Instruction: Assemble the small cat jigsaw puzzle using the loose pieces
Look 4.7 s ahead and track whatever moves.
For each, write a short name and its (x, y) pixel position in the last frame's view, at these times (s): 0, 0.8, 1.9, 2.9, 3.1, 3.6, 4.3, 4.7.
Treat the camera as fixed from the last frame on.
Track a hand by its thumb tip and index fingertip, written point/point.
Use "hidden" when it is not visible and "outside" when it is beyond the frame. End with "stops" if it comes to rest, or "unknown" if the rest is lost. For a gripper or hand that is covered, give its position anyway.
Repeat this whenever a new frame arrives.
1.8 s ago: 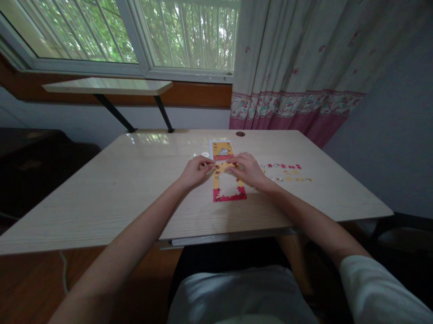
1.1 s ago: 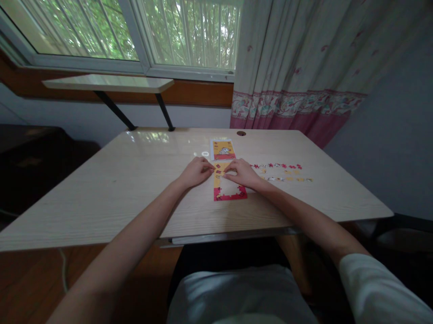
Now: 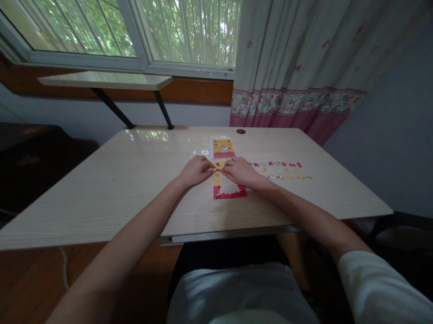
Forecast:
yellow and white puzzle piece: hidden hidden (299, 175) (288, 171) (263, 166) (231, 168) (223, 173) (223, 174)
right hand: (223, 172)/(222, 174) (238, 170)/(235, 166) (299, 178)/(299, 175) (290, 176)/(292, 175) (266, 169)/(266, 167) (232, 170)/(234, 167) (224, 174)/(223, 174) (226, 174)/(222, 174)

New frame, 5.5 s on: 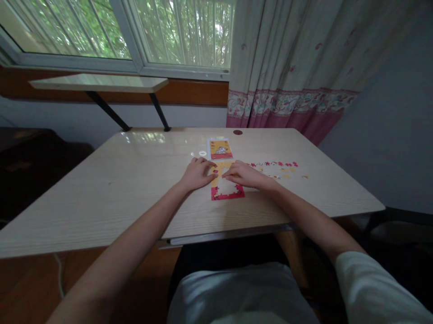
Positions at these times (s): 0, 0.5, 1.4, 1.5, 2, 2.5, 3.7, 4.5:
left hand: (217, 175)/(214, 167) (216, 174)/(214, 166) (211, 176)/(210, 164) (211, 176)/(210, 165) (211, 176)/(210, 164) (213, 167)/(211, 159) stops
right hand: (226, 178)/(223, 180) (227, 177)/(223, 178) (235, 175)/(232, 165) (235, 175)/(231, 165) (235, 175)/(232, 165) (232, 164)/(229, 157) stops

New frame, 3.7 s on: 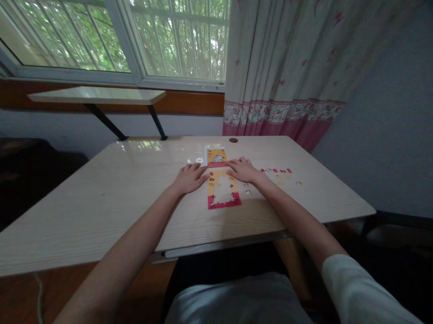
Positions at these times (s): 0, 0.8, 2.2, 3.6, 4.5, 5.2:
right hand: (226, 171)/(226, 164) (227, 171)/(226, 164) (228, 170)/(226, 163) (301, 184)/(305, 183) (293, 182)/(296, 183) (275, 166)/(274, 166)

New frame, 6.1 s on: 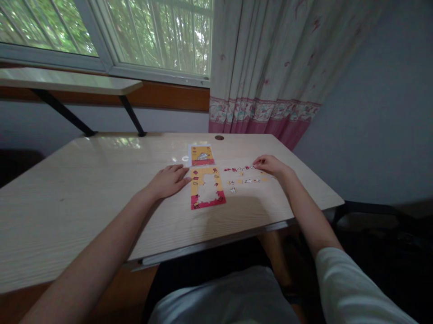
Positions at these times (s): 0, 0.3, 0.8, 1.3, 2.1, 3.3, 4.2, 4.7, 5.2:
red puzzle piece: (267, 168) (267, 168) (267, 168) (267, 167) (243, 161) (202, 196) (202, 200) stops
left hand: (189, 178)/(187, 170) (189, 178)/(188, 170) (190, 177)/(187, 169) (189, 178)/(187, 170) (189, 178)/(189, 169) (196, 196)/(190, 175) (200, 198)/(192, 173) stops
right hand: (254, 167)/(254, 166) (274, 160)/(273, 160) (274, 161)/(272, 162) (267, 170)/(267, 168) (242, 164)/(244, 162) (205, 199)/(202, 201) (219, 193)/(223, 191) (220, 194)/(225, 195) (255, 164)/(254, 166)

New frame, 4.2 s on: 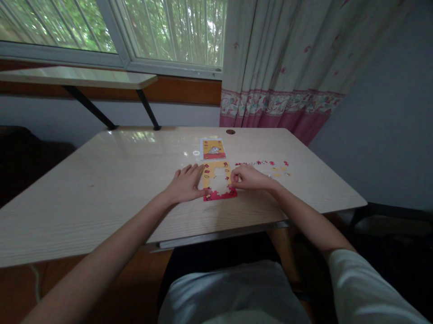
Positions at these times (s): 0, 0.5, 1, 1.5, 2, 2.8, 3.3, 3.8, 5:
red puzzle piece: (272, 163) (272, 163) (272, 162) (272, 162) (273, 161) (223, 184) (220, 190) stops
right hand: (230, 187)/(234, 185) (231, 188)/(235, 188) (267, 159)/(266, 160) (273, 164)/(272, 164) (273, 164)/(272, 164) (222, 189)/(222, 186) (222, 191)/(218, 190) (222, 188)/(220, 189) (235, 189)/(231, 178)

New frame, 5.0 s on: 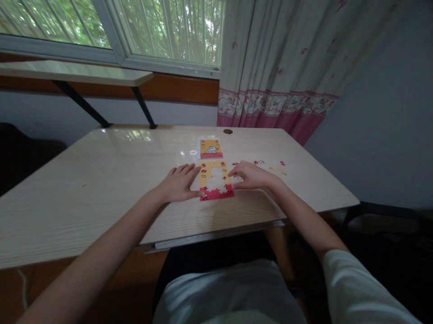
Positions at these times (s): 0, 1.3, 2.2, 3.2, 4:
red puzzle piece: (282, 163) hidden (278, 162) (262, 159) (245, 162)
right hand: (232, 188)/(228, 178) (260, 156)/(256, 157) (277, 164)/(277, 161) (263, 157)/(260, 158) (244, 164)/(244, 163)

